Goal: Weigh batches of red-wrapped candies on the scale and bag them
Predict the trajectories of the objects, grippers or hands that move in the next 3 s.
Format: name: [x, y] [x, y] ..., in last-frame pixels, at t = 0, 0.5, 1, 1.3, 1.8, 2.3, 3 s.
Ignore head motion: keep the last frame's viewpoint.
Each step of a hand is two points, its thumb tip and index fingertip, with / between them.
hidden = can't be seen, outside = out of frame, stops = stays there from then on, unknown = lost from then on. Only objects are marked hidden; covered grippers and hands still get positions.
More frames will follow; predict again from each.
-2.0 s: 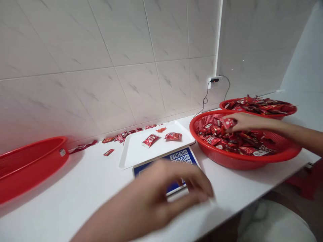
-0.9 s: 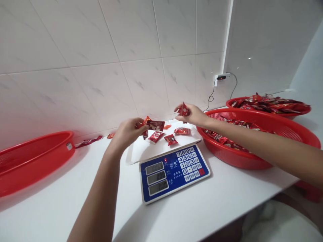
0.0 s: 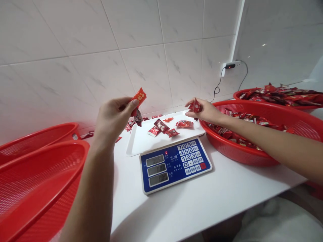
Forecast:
orange-red candy packet: [139, 97] [146, 103] [145, 93] [144, 92] [145, 95] [182, 112] hidden
dark red wrapped candy: [138, 118] [142, 121] [163, 135] [163, 135] [163, 135] hidden hidden
red candy with white dots: [195, 106] [195, 107] [196, 108] [195, 109] [195, 109] [193, 109] [225, 119]
small batch of red candies: [170, 129] [170, 129] [170, 129] [170, 129] [170, 129] [170, 129] [176, 126]
left hand: [137, 102]/[141, 108] [145, 106]/[145, 118] [142, 99]/[144, 99] [142, 98]/[145, 97] [142, 100]/[144, 100] [178, 113]/[172, 122] [187, 131]/[182, 118]
right hand: [184, 115]/[186, 108] [185, 116]/[186, 109] [185, 118]/[187, 110] [185, 119]/[187, 110] [185, 118]/[187, 111] [176, 124]/[182, 122] [232, 120]/[219, 118]

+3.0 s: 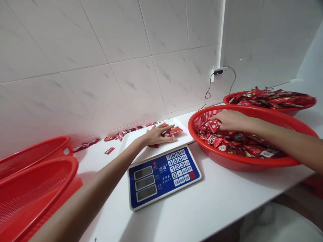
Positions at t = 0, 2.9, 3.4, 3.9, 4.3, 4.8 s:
handful of red candies: hidden hidden [216, 128] [192, 124] [165, 119] [182, 116]
left hand: [176, 140]/[173, 126] [146, 133]/[154, 133] [81, 103]/[92, 89] [124, 111]/[130, 106] [127, 114]/[131, 113] [123, 111]/[127, 110]
right hand: [220, 126]/[209, 124] [227, 136]/[222, 133] [220, 125]/[218, 125] unknown

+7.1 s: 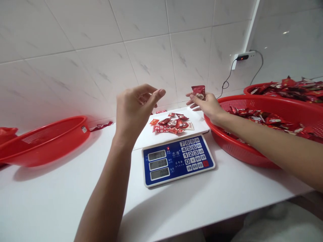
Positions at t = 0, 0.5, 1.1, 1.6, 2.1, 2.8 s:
handful of red candies: [172, 124] [172, 124] [175, 123] [174, 121] [180, 120] [174, 101]
crimson candy packet: [199, 93] [196, 94] [228, 114] hidden hidden hidden
left hand: [165, 92]/[163, 98] [166, 94]/[164, 99] [178, 135]/[169, 109] [183, 129]/[182, 110] [186, 123]/[184, 119] [181, 101]/[176, 106]
right hand: [189, 95]/[186, 97] [187, 97]/[185, 98] [228, 115]/[216, 108] [179, 126]/[171, 123] [259, 120]/[242, 113] [257, 129]/[241, 127]

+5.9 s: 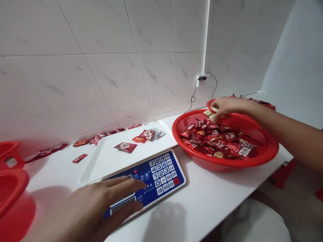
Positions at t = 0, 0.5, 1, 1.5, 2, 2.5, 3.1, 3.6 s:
red and yellow striped packet: [211, 113] [134, 142] [131, 149] [131, 149] [131, 149] [131, 149] [131, 149] [136, 148]
silver wrapped candy: [155, 134] [155, 134] [155, 134] [155, 134] [155, 134] [157, 136] [129, 117] [133, 142]
left hand: [131, 196]/[137, 186] [79, 169]/[81, 162] [48, 180]/[53, 173] [57, 178]/[62, 173] [128, 147]/[119, 125] [162, 143]/[160, 132] [136, 120]/[136, 119] [144, 149]/[140, 139]
right hand: [206, 122]/[212, 115] [141, 133]/[139, 130] [216, 135]/[214, 139] [214, 142]/[210, 141] [215, 141]/[205, 138] [213, 141]/[205, 139] [212, 140]/[206, 138] [211, 140]/[206, 138]

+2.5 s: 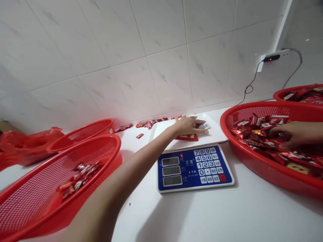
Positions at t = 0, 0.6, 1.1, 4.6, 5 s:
silver wrapped candy: [203, 126] [180, 104] [181, 128] hidden hidden
flat bright red packet: hidden hidden hidden [252, 97] [185, 131]
small red and black candy: hidden hidden hidden [264, 84] [180, 121]
left hand: [208, 133]/[205, 122] [185, 108]/[184, 107] [190, 136]/[185, 127] unknown
right hand: [282, 144]/[267, 140] [282, 142]/[269, 138] [278, 143]/[269, 139] [244, 106]/[251, 99] [197, 130]/[193, 117]

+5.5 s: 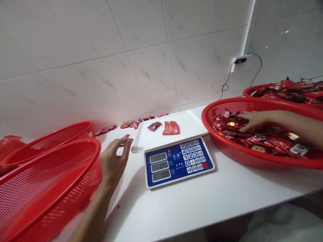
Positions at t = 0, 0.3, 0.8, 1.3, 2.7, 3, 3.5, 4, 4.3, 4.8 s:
bunch of red candies with white lettering: hidden [237, 124] [240, 106] [180, 103] [184, 123] stops
glossy red candy packet: hidden hidden hidden hidden hidden hidden hidden hidden [218, 118] [190, 113]
left hand: [129, 140]/[130, 142] [121, 144]/[123, 144] [123, 144]/[123, 144] [123, 145]/[124, 146] [125, 146]/[127, 146] [125, 146]/[128, 146] [126, 146]/[127, 146] [124, 145]/[126, 145] [121, 144]/[123, 144] [119, 145]/[122, 145]

